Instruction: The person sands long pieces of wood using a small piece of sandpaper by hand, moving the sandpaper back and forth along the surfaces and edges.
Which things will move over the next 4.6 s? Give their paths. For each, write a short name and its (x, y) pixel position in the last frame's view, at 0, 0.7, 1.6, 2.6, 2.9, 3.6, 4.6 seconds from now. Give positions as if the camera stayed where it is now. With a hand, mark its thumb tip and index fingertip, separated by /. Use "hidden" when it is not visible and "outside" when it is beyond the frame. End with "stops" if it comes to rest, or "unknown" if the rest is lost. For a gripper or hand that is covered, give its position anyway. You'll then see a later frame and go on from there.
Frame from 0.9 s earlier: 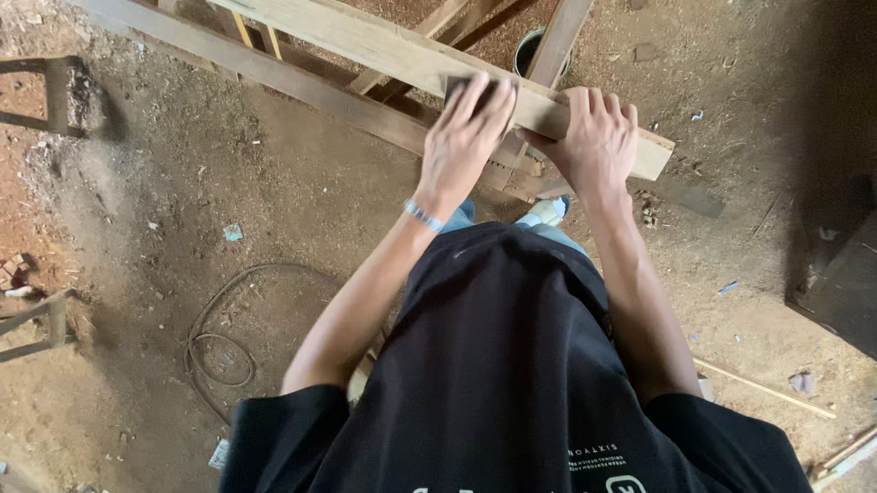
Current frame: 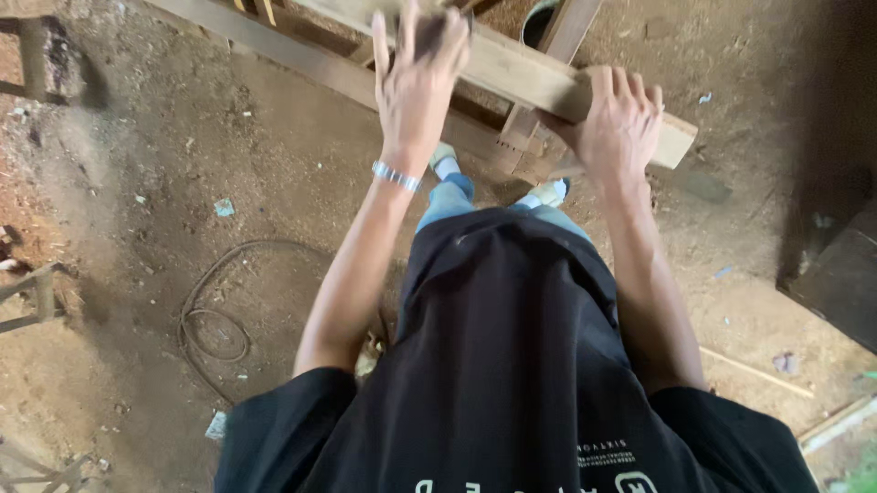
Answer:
small dark sandpaper piece: (441, 33) (446, 45) (436, 28) outside (396, 31) (413, 80) (464, 27)
left hand: (462, 42)/(461, 6) (464, 59)/(481, 27) (458, 65)/(476, 27) (415, 15)/outside (427, 52)/(429, 53) (382, 38)/(403, 58) outside
right hand: (532, 118)/(588, 80) (542, 116)/(601, 77) (555, 123)/(613, 87) (556, 130)/(613, 91) (561, 128)/(615, 88) (472, 71)/(479, 29) (438, 48)/(446, 20)

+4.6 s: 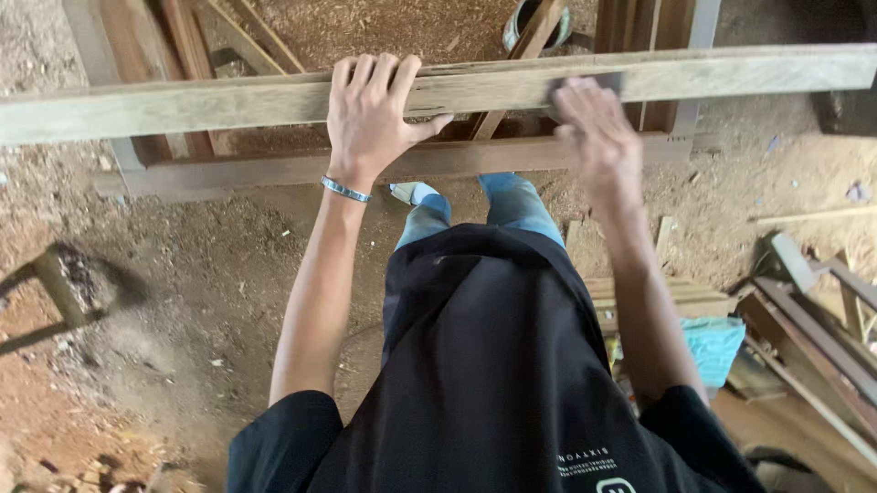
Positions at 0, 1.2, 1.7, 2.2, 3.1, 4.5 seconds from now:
small dark sandpaper piece: (586, 90) (601, 104) (624, 90) (652, 76) (620, 66) (621, 66)
left hand: (452, 117)/(412, 57) (473, 131)/(418, 78) (470, 131)/(417, 78) (471, 111)/(430, 55) (460, 114)/(420, 61) (452, 110)/(411, 60)
right hand: (563, 117)/(563, 92) (570, 133)/(565, 99) (598, 113)/(602, 89) (626, 77)/(625, 54) (595, 71)/(592, 57) (596, 74)/(602, 54)

